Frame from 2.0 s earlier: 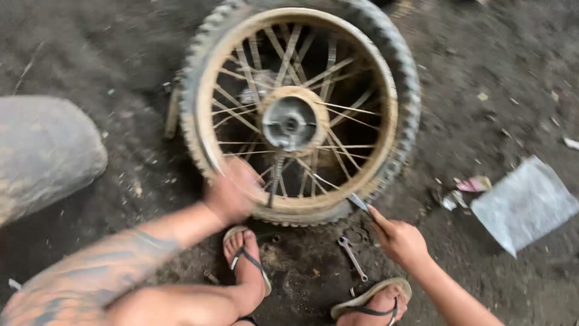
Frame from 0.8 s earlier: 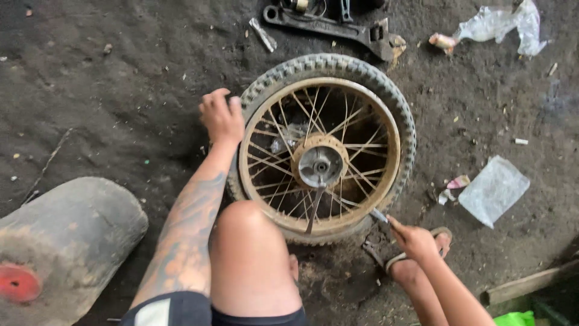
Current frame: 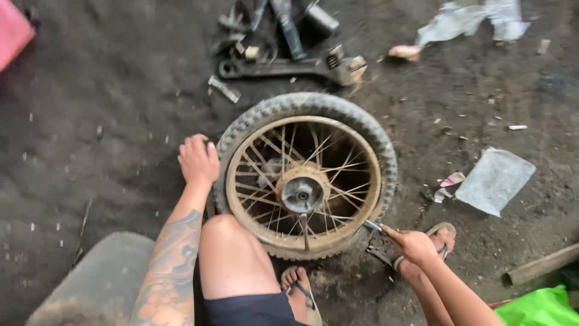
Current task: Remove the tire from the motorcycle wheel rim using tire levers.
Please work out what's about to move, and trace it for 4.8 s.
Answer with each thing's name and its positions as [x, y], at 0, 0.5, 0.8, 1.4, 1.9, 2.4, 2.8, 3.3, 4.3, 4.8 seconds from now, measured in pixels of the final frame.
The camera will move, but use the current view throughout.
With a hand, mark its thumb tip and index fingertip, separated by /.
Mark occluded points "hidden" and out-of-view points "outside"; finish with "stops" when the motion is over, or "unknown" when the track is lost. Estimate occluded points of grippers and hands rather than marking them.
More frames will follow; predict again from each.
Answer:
spoked motorcycle wheel with knobby tire: [303, 178] [305, 174] [299, 177] [307, 172] [315, 157] [315, 159] [319, 155] [343, 142] [383, 158] [398, 163]
flat-tipped metal tire lever: [378, 228] [376, 229] [369, 224] [369, 219] [370, 218] [362, 220] [367, 218] [367, 215] [384, 213] [390, 211]
left hand: [209, 143]/[205, 141] [240, 106]/[233, 105] [253, 90]/[245, 80] [281, 86]/[276, 71] [369, 89]/[360, 77] [393, 138]/[393, 116] [380, 138]/[378, 123] [398, 164]/[399, 152] [396, 165]/[397, 160] [402, 193]/[394, 184]
right hand: [391, 241]/[380, 224] [388, 241]/[379, 225] [385, 236]/[374, 222] [387, 233]/[375, 215] [386, 232]/[372, 216] [382, 234]/[366, 216] [388, 232]/[373, 220] [389, 232]/[374, 217] [397, 230]/[382, 221] [399, 224]/[388, 221]

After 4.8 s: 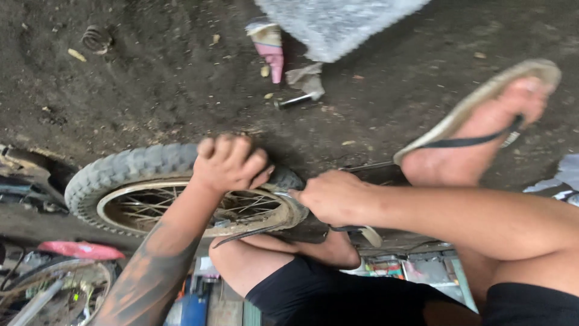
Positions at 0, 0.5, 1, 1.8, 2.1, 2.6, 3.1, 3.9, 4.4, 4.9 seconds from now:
spoked motorcycle wheel with knobby tire: [185, 195] [183, 204] [188, 188] [184, 191] [183, 200] [181, 251] [204, 194] [212, 182] [216, 176] [227, 165]
flat-tipped metal tire lever: [286, 194] [292, 205] [295, 196] [287, 206] [286, 203] [284, 207] [296, 201] [224, 246] [248, 186] [266, 160]
left hand: [266, 170]/[255, 157] [264, 145]/[248, 132] [265, 138]/[253, 128] [260, 134]/[254, 126] [265, 135]/[257, 126] [166, 198]/[140, 198] [112, 238]/[97, 231] unknown
right hand: [309, 203]/[302, 198] [301, 221]/[296, 212] [300, 206]/[297, 197] [291, 216]/[292, 206] [288, 215]/[289, 199] [281, 209]/[285, 213] [297, 209]/[293, 207] [229, 261]/[236, 250] [259, 197]/[249, 173] [295, 169]/[265, 151]

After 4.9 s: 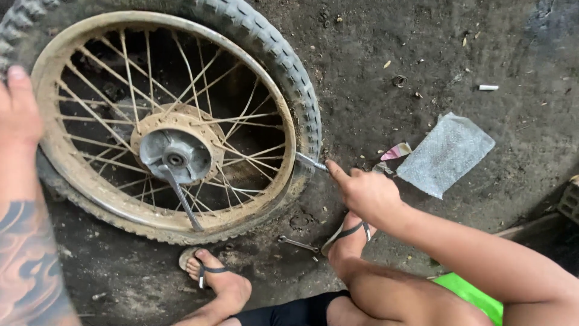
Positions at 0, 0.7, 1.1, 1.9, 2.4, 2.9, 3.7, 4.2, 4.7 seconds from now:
spoked motorcycle wheel with knobby tire: [165, 120] [199, 138] [215, 106] [250, 87] [260, 90] [254, 88] [256, 77] [255, 78] [272, 81]
flat-tipped metal tire lever: [318, 166] [319, 164] [317, 163] [318, 159] [318, 159] [308, 155] [307, 167] [319, 160] [319, 163]
left hand: [17, 74]/[12, 66] [288, 12]/outside [323, 26]/outside [320, 21]/outside [318, 15]/outside [333, 21]/outside [327, 25]/outside [326, 21]/outside [324, 27]/outside
right hand: [348, 187]/[329, 162] [351, 179]/[330, 160] [350, 190]/[327, 162] [332, 183]/[324, 160] [328, 183]/[327, 158] [321, 177]/[315, 153] [311, 176]/[301, 170] [333, 168]/[317, 167] [332, 170]/[314, 164]

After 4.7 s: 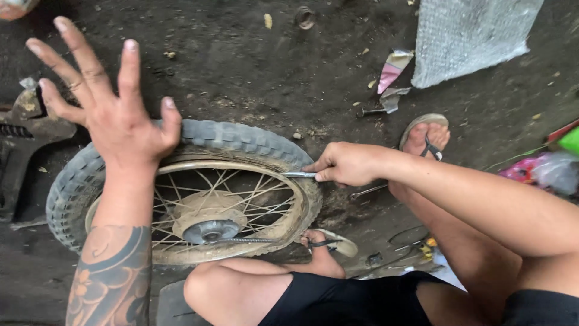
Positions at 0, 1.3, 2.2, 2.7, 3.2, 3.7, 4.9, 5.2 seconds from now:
spoked motorcycle wheel with knobby tire: [185, 195] [212, 166] [190, 204] [184, 221] [186, 223] [191, 225] [198, 188] [192, 195]
flat-tipped metal tire lever: [303, 175] [297, 177] [297, 198] [279, 200] [291, 193] [282, 193] [248, 174] [277, 124]
left hand: [172, 95]/[129, 44] [267, 95]/[244, 54] [65, 252]/[38, 241] [61, 251]/[21, 257] [53, 267]/[31, 262] [114, 282]/[100, 295] [324, 215]/[300, 215] [304, 226]/[284, 224]
right hand: [317, 177]/[302, 174] [305, 183]/[289, 175] [302, 206]/[301, 195] [273, 192]/[283, 186] [279, 200]/[277, 199] [274, 203]/[269, 206] [232, 178]/[236, 168] [278, 117]/[284, 116]

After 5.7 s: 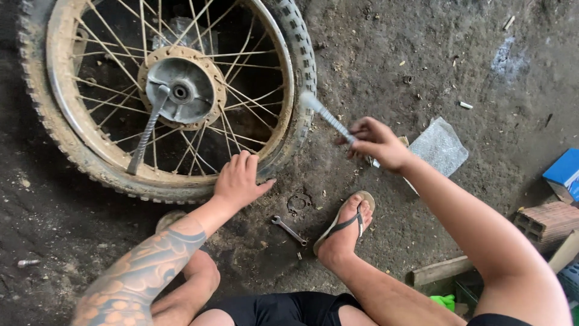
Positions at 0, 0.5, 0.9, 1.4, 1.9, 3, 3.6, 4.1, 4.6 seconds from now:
spoked motorcycle wheel with knobby tire: [170, 80] [168, 82] [166, 84] [164, 91] [161, 84] [162, 75] [166, 84] [162, 92] [165, 95]
flat-tipped metal tire lever: [338, 127] [333, 138] [323, 135] [311, 131] [306, 119] [206, 61] [308, 133] [310, 107] [312, 100]
left hand: [270, 185]/[255, 164] [270, 185]/[255, 164] [269, 186]/[254, 165] [269, 186]/[255, 166] [269, 182]/[253, 165] [270, 179]/[250, 163] [247, 201]/[237, 184] [226, 220]/[218, 196] [258, 203]/[249, 180]
right hand: [354, 145]/[352, 129] [345, 149]/[347, 141] [335, 146]/[336, 143] [322, 141]/[330, 138] [318, 127]/[315, 125] [196, 57]/[221, 60] [304, 139]/[316, 134] [308, 129]/[317, 132] [307, 122]/[312, 121]

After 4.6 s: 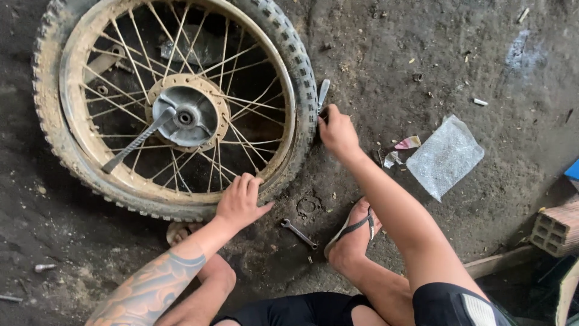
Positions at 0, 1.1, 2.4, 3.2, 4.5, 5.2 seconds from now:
spoked motorcycle wheel with knobby tire: [176, 100] [174, 103] [174, 103] [177, 96] [158, 115] [156, 110]
flat-tipped metal tire lever: [322, 100] [322, 154] [316, 144] hidden [297, 137] [292, 134]
left hand: [270, 205]/[260, 182] [273, 201]/[270, 182] [275, 195]/[269, 186] [281, 195]/[270, 174] [272, 210]/[262, 177] [278, 191]/[266, 169]
right hand: [317, 121]/[323, 121] [339, 166]/[328, 151] [340, 152]/[324, 139] [275, 148]/[276, 146] [329, 146]/[310, 138] [318, 145]/[304, 139]

